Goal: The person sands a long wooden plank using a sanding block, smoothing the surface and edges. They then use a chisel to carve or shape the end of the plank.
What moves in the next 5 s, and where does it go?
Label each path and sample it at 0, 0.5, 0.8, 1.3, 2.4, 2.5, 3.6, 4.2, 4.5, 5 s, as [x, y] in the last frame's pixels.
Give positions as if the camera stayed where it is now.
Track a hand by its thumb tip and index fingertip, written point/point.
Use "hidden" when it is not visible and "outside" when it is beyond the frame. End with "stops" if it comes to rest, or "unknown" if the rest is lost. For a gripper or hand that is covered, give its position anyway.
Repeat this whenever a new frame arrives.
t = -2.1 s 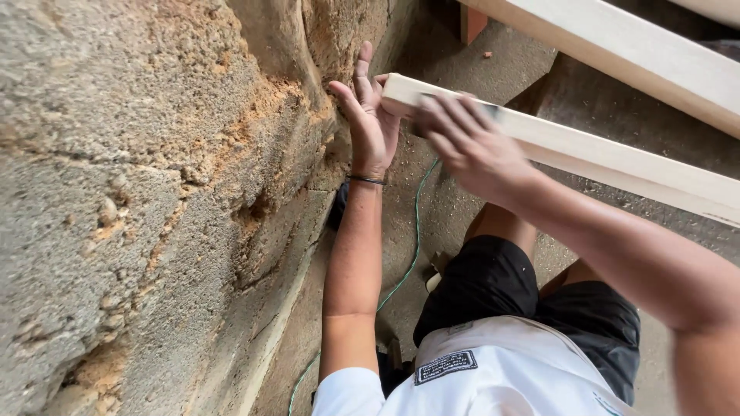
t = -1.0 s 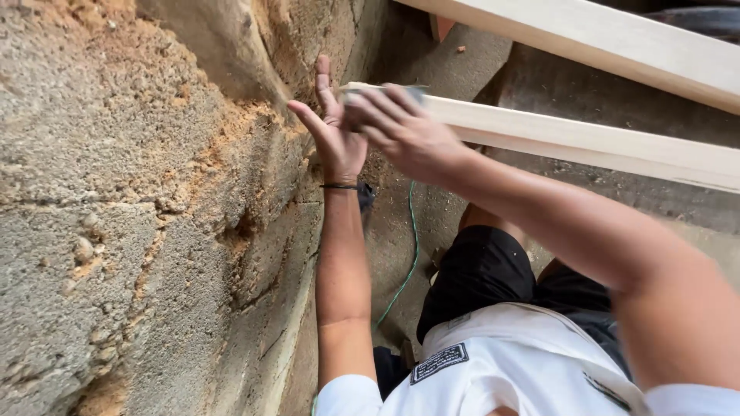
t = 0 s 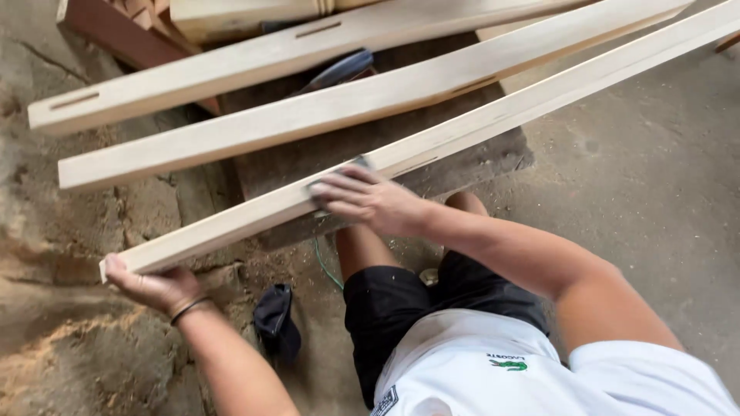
long pale wooden plank with rough slots: [434, 143] [457, 116] [461, 131] [451, 139] [386, 189] [379, 194] [423, 171] [469, 144] [470, 146] [478, 145]
dark sandpaper pad: [341, 181] [497, 80] [502, 98] [381, 158] [263, 222] [280, 226] [267, 234] [301, 216] [530, 127] [571, 112]
left hand: [108, 263]/[116, 259] [104, 231]/[112, 243] [112, 219]/[125, 234] [107, 225]/[125, 234] [118, 283]/[126, 259] [119, 284]/[127, 257] [128, 277]/[137, 259] [140, 258]/[133, 260] [145, 267]/[124, 267] [452, 188]/[430, 139]
right hand: [353, 210]/[324, 201] [493, 101]/[474, 92] [496, 116]/[482, 106] [403, 185]/[368, 171] [267, 250]/[235, 249] [282, 248]/[251, 245] [273, 258]/[244, 260] [304, 239]/[271, 232] [502, 140]/[486, 128] [540, 120]/[525, 108]

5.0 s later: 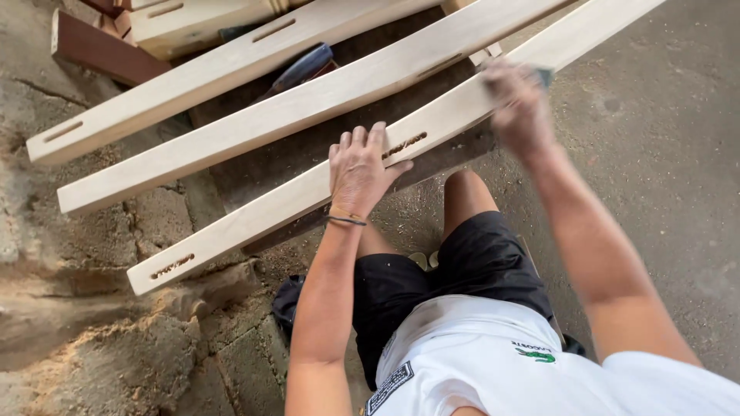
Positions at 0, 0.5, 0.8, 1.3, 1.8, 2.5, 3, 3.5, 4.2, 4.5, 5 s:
long pale wooden plank with rough slots: [430, 125] [400, 152] [401, 153] [402, 154] [397, 157] [398, 152] [398, 149] [380, 157] [376, 160] [386, 152] [397, 151]
dark sandpaper pad: [526, 77] [480, 104] [667, 10] outside outside outside [494, 79] [462, 107] [160, 258] [412, 136] [469, 109]
left hand: [410, 171]/[381, 123] [380, 191]/[353, 152] [386, 187]/[354, 155] [385, 183]/[355, 148] [380, 182]/[351, 147] [383, 184]/[351, 146] [375, 187]/[348, 147] [177, 271]/[138, 255] [80, 311]/[95, 296] [98, 300]/[69, 305] [391, 191]/[360, 154]
right hand: [496, 90]/[478, 79] [457, 127]/[441, 116] [622, 13]/[613, 10] outside outside outside [485, 107]/[464, 89] [450, 118]/[427, 115] [166, 284]/[139, 290] [397, 149]/[382, 154] [435, 135]/[427, 122]

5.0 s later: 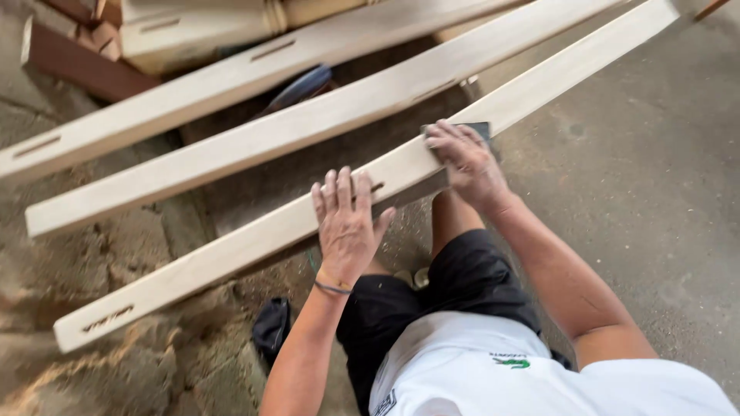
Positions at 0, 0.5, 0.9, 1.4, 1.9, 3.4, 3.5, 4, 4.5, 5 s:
long pale wooden plank with rough slots: [395, 172] [416, 163] [425, 158] [426, 134] [418, 155] [400, 168] [400, 168] [400, 168] [387, 165] [382, 143]
dark sandpaper pad: [465, 134] [661, 29] [619, 56] [581, 81] [540, 108] [589, 149] [580, 137] [561, 133] [544, 118] [542, 108]
left hand: [393, 211]/[362, 175] [420, 185]/[383, 152] [430, 184]/[390, 150] [396, 138]/[377, 144] [408, 183]/[389, 144] [252, 89]/[204, 70] [278, 95]/[229, 77] [363, 201]/[336, 159] [329, 213]/[312, 181] [329, 188]/[289, 168]
right hand: [433, 157]/[426, 145] [632, 24]/[610, 28] [594, 64]/[578, 61] outside [529, 126]/[515, 120] [612, 130]/[608, 132] [604, 121]/[605, 121] [583, 119]/[586, 121] [564, 101]/[569, 103] [562, 95]/[567, 97]

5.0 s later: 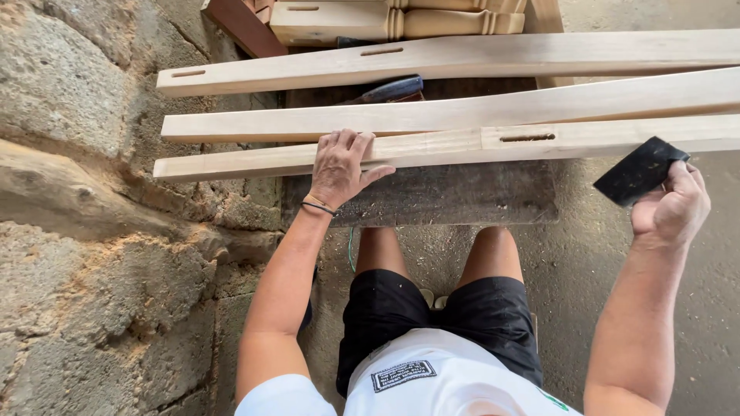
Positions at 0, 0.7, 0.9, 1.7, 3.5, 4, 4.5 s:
long pale wooden plank with rough slots: [457, 147] [463, 138] [458, 160] [454, 201] [446, 101] stops
dark sandpaper pad: [639, 171] [641, 156] [639, 179] [638, 212] [653, 111] [687, 176] [687, 132]
left hand: [394, 169]/[368, 140] [389, 145]/[352, 150] [388, 174]/[355, 172] [387, 221]/[366, 204] [368, 134]/[370, 87] [249, 92]/[204, 108] [244, 96]/[245, 99]
right hand: [669, 165]/[673, 168] [676, 147]/[680, 150] [673, 172]/[678, 170] [674, 203]/[676, 210] [696, 98]/[690, 89] [731, 138]/[718, 148] [703, 79]/[682, 108]

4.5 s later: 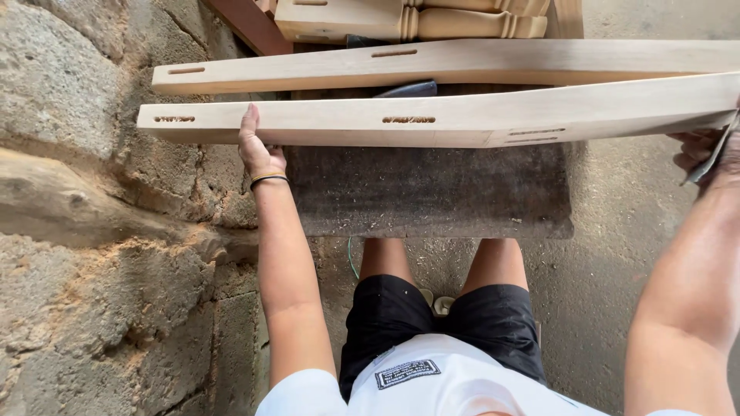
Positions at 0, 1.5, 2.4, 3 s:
long pale wooden plank with rough slots: [462, 117] [455, 178] stops
dark sandpaper pad: [711, 156] [660, 219] [565, 106] hidden
left hand: [255, 107]/[254, 107] [247, 193]/[245, 162] [309, 124]/[315, 120] [389, 93]/[381, 69]
right hand: [733, 103]/[707, 131] [713, 179]/[681, 175] [528, 80]/[548, 48] [546, 84]/[547, 53]

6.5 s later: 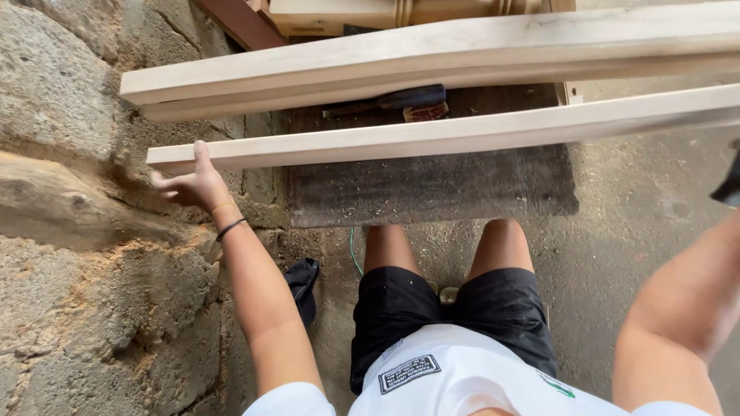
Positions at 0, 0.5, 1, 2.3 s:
long pale wooden plank: [451, 134] [466, 145] [447, 59] [467, 38]
dark sandpaper pad: hidden [722, 175] [732, 129] [684, 117]
left hand: [197, 141]/[161, 171] [208, 151]/[218, 152] [157, 93]/[165, 92] [397, 73]/[380, 13]

